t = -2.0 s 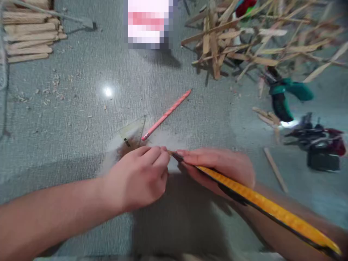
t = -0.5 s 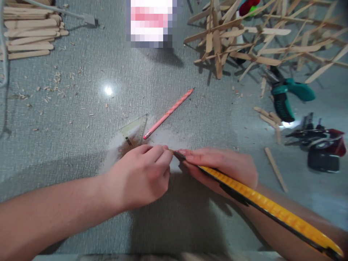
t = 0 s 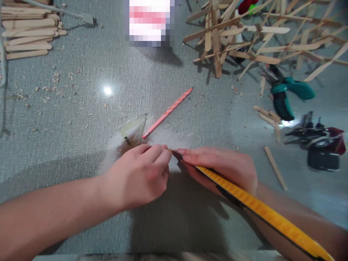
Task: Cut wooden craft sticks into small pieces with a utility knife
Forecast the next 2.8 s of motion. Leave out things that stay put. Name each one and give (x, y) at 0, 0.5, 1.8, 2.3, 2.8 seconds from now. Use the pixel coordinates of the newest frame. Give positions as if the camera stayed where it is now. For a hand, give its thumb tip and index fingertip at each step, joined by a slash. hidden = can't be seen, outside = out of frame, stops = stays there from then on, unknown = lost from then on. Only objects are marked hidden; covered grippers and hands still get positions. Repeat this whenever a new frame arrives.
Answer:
yellow and black utility knife: (251, 204) (251, 204) (254, 207) (269, 193) (259, 196)
left hand: (168, 165)/(163, 165) (167, 163)/(164, 162) (168, 161)/(168, 155) stops
right hand: (187, 164)/(181, 163) (190, 168)/(184, 165) (188, 168)/(184, 170) (193, 162)/(193, 164) (191, 162)/(192, 171)

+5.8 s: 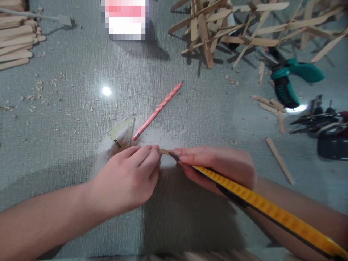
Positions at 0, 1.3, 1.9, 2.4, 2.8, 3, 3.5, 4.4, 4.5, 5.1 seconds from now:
yellow and black utility knife: (254, 202) (280, 176) (285, 177) (287, 174) (271, 187) (261, 190) (274, 181) (234, 207) (234, 206) (243, 206)
wooden craft stick: (164, 152) (164, 165) (168, 152) (166, 145) (166, 144) (167, 144) (166, 148) stops
left hand: (158, 163)/(159, 156) (159, 180)/(143, 177) (166, 186)/(167, 149) (161, 193)/(174, 154) (157, 196)/(175, 158) (158, 194)/(173, 155) (171, 164)/(171, 128) unknown
right hand: (183, 163)/(180, 167) (202, 147)/(204, 148) (207, 146)/(202, 146) (198, 146)/(199, 147) (186, 154)/(185, 156) (183, 157)/(179, 156) (186, 152)/(185, 155) (178, 163)/(171, 165) (178, 163)/(172, 165) (180, 161)/(176, 164)

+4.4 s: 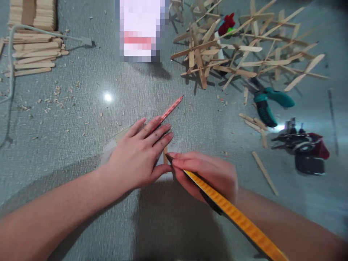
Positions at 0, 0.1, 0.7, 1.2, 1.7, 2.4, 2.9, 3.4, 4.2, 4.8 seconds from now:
yellow and black utility knife: (226, 207) (225, 207) (232, 206) (235, 204) (230, 205) (235, 202) (236, 205) (288, 165) (258, 201) (257, 207)
wooden craft stick: (166, 154) (166, 154) (166, 155) (166, 155) (166, 155) (167, 155) (166, 155) (165, 157) (169, 162) (170, 165)
right hand: (177, 168)/(172, 169) (177, 168)/(172, 168) (179, 166)/(176, 168) (179, 165)/(174, 165) (178, 167)/(173, 166) (180, 166)/(174, 165) (179, 169)/(174, 168) (223, 141)/(207, 145) (186, 176)/(190, 172) (187, 168)/(188, 169)

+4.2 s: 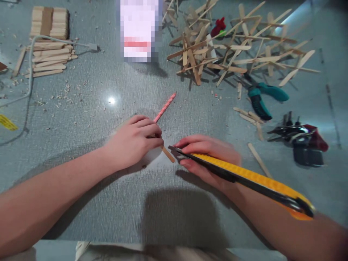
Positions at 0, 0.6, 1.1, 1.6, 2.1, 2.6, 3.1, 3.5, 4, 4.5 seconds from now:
yellow and black utility knife: (239, 176) (239, 181) (234, 177) (228, 176) (224, 183) (240, 168) (227, 170) (218, 177) (220, 175) (208, 183)
left hand: (160, 142)/(163, 144) (160, 145)/(159, 146) (158, 148)/(158, 150) (159, 146)/(159, 149) (159, 144)/(157, 149) (166, 153)/(156, 149) (168, 162)/(165, 130) (168, 161)/(165, 129) (168, 161)/(165, 129) (169, 158)/(167, 130)
right hand: (179, 161)/(182, 156) (180, 154)/(181, 154) (177, 155)/(176, 157) (176, 155)/(173, 154) (173, 156)/(169, 155) (190, 147)/(189, 145) (175, 150)/(172, 149) (172, 151)/(168, 150) (173, 151)/(169, 149) (169, 152)/(166, 153)

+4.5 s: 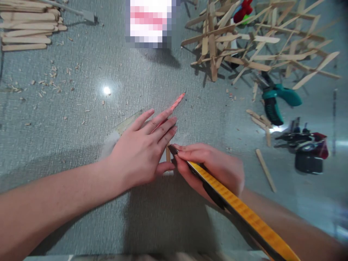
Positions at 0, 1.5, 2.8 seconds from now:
yellow and black utility knife: (233, 204) (223, 202) (236, 203)
left hand: (176, 164)/(175, 131) (174, 166)/(172, 133) (171, 141)/(167, 145)

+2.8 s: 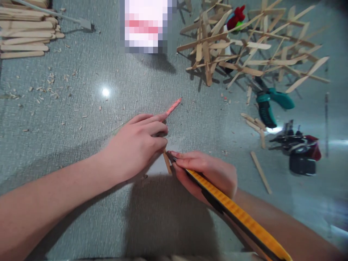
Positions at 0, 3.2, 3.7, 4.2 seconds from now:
yellow and black utility knife: (228, 207) (221, 207) (229, 195) hidden
wooden craft stick: (166, 158) (166, 150) stops

